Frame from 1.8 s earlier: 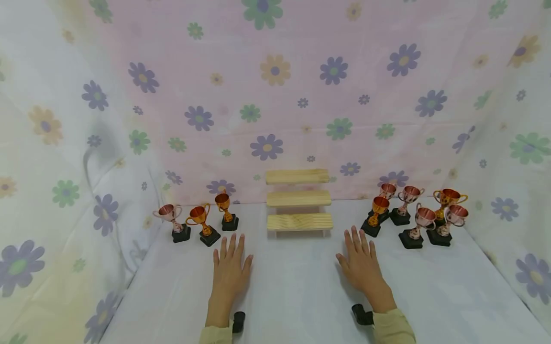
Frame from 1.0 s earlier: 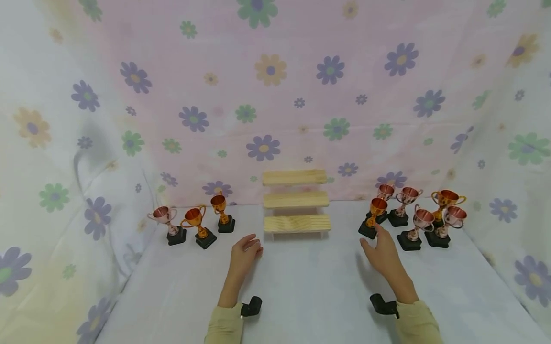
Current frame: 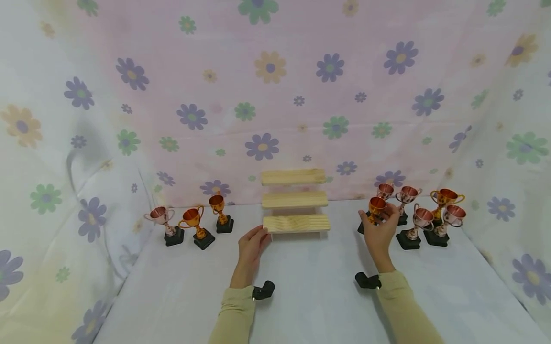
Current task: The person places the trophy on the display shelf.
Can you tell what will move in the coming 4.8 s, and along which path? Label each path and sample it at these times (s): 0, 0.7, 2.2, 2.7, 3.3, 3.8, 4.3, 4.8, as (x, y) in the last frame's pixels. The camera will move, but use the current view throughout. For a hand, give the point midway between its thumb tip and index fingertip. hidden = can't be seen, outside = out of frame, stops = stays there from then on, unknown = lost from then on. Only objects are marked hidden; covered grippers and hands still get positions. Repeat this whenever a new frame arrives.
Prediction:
small gold trophy with black base: (373, 214) (370, 215) (341, 232) (320, 225) (295, 202) (288, 191) (284, 174) (282, 157)
right hand: (368, 207) (367, 208) (340, 224) (320, 216) (294, 195) (288, 177) (282, 161) (277, 145)

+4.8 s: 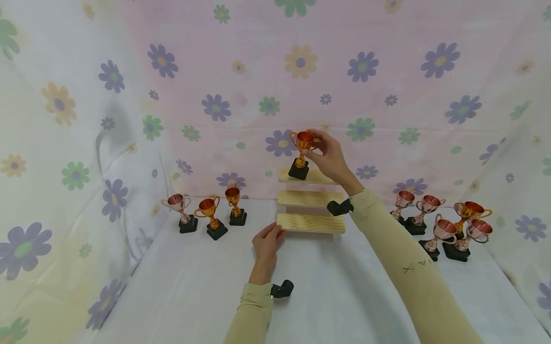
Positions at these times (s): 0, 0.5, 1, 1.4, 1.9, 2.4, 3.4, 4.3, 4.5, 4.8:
small gold trophy with black base: (302, 155) (291, 158) stops
small rose-gold trophy with black base: (438, 239) (438, 239) (438, 239) (438, 239) (438, 239) (438, 239) (439, 240) (438, 238) (436, 241) (431, 248)
right hand: (299, 142) (285, 143) (284, 143) (285, 142) (317, 160) (410, 192) (438, 224) (437, 229) (435, 230) (430, 235)

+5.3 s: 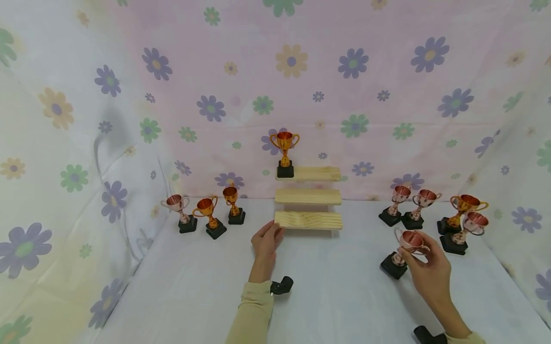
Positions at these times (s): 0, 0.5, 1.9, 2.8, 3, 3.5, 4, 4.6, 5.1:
small rose-gold trophy with black base: (404, 253) (356, 260) (299, 200) (309, 157) stops
right hand: (402, 242) (350, 251) (296, 190) (304, 145) (302, 142) (302, 142) (300, 142) (307, 153) (322, 184)

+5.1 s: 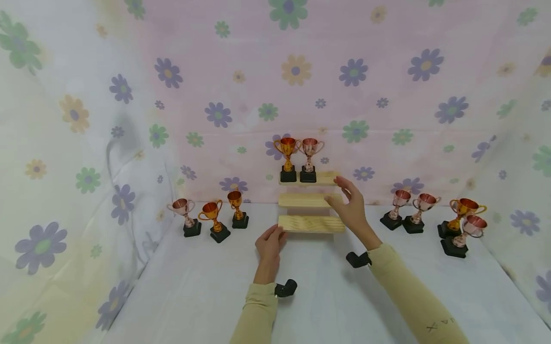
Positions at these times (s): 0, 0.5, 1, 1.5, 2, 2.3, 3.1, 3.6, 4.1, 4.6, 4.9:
small rose-gold trophy with black base: (397, 208) (397, 208) (397, 208) (394, 203) (386, 203) (383, 203) (368, 206) (361, 202) (353, 187) (337, 165) (334, 162)
right hand: (325, 187) (362, 209) (394, 210) (388, 198) (380, 196) (377, 196) (364, 197) (356, 195) (348, 179) (333, 155) (331, 149)

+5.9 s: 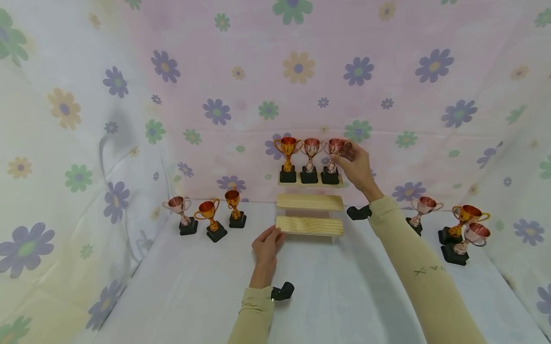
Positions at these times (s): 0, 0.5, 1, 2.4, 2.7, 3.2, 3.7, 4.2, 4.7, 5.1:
small rose-gold trophy with black base: (420, 215) (420, 215) (420, 215) (419, 219) (417, 221) (405, 225) (383, 231) (360, 225) (335, 197) (315, 185)
right hand: (328, 151) (345, 174) (381, 213) (418, 201) (414, 204) (397, 216) (377, 223) (356, 218) (332, 188) (311, 175)

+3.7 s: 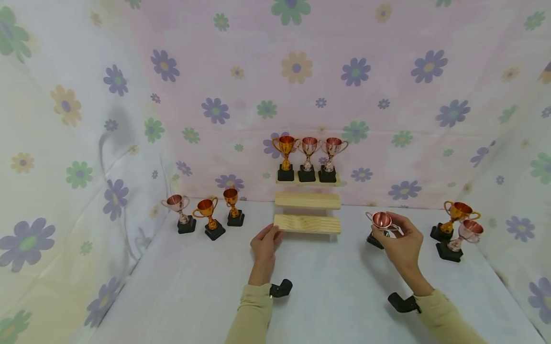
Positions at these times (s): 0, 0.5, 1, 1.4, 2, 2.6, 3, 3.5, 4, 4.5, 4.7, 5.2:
small rose-gold trophy with black base: (379, 228) (357, 222) (332, 195) (312, 183) (292, 182) (287, 182) stops
right hand: (374, 221) (353, 216) (329, 187) (309, 173) (286, 169) (282, 168) (284, 176) (330, 191) (455, 197) (460, 226) stops

